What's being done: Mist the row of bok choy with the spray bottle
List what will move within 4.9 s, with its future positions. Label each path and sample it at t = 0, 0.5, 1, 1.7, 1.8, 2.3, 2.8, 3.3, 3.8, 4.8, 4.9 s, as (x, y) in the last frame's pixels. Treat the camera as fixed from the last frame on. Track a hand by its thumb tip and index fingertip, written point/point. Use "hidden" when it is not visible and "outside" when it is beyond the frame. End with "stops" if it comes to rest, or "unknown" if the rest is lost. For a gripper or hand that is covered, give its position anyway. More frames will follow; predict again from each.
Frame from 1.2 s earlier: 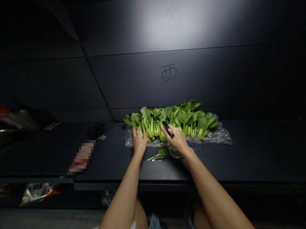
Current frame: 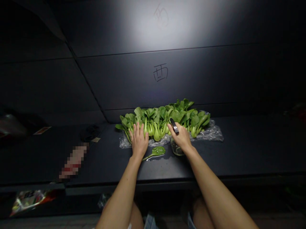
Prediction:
clear spray bottle with black nozzle: (176, 138) (180, 138) (185, 140) (191, 139) (191, 139) (196, 140) (200, 141) (198, 141) (194, 142) (183, 140) (182, 140)
left hand: (147, 133)/(144, 124) (155, 135)/(154, 125) (159, 136)/(158, 127) unknown
right hand: (169, 125)/(171, 129) (174, 124)/(175, 129) (178, 125)/(178, 129) (185, 124)/(185, 129) (186, 124)/(186, 129) (191, 124)/(191, 129) (196, 124)/(195, 129) (193, 124)/(193, 129) (187, 125)/(187, 131) (176, 123)/(176, 130) (176, 123)/(175, 129)

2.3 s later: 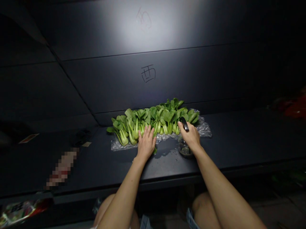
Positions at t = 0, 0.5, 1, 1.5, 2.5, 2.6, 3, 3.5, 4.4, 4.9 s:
clear spray bottle with black nozzle: (185, 138) (189, 139) (188, 138) (183, 140) (172, 139) (171, 139) (168, 138) (165, 137) (158, 139) (156, 139)
left hand: (155, 137)/(154, 129) (156, 138)/(155, 129) (155, 137)/(155, 129) (154, 137)/(153, 129) (149, 136)/(148, 127) (149, 136)/(147, 127) (146, 137)/(145, 128) (144, 137)/(143, 128) (140, 137)/(138, 129) (137, 137)/(135, 129)
right hand: (179, 123)/(181, 127) (184, 122)/(184, 127) (182, 122)/(182, 127) (176, 124)/(177, 130) (165, 122)/(166, 129) (164, 123)/(165, 129) (161, 122)/(162, 129) (158, 122)/(160, 129) (150, 124)/(153, 131) (147, 126)/(150, 132)

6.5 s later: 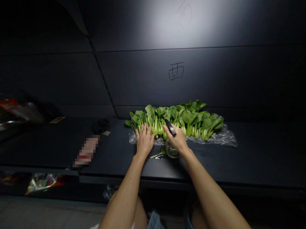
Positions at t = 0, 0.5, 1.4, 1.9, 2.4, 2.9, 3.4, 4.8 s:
clear spray bottle with black nozzle: (172, 140) (169, 140) (165, 141) (162, 141) (160, 140) (160, 141) (159, 141) (163, 140)
right hand: (164, 126)/(166, 132) (161, 127)/(163, 133) (154, 129)/(157, 132) (152, 129)/(154, 131) (148, 129)/(152, 130) (147, 130)/(151, 131) (147, 130)/(150, 132) (152, 129)/(155, 131)

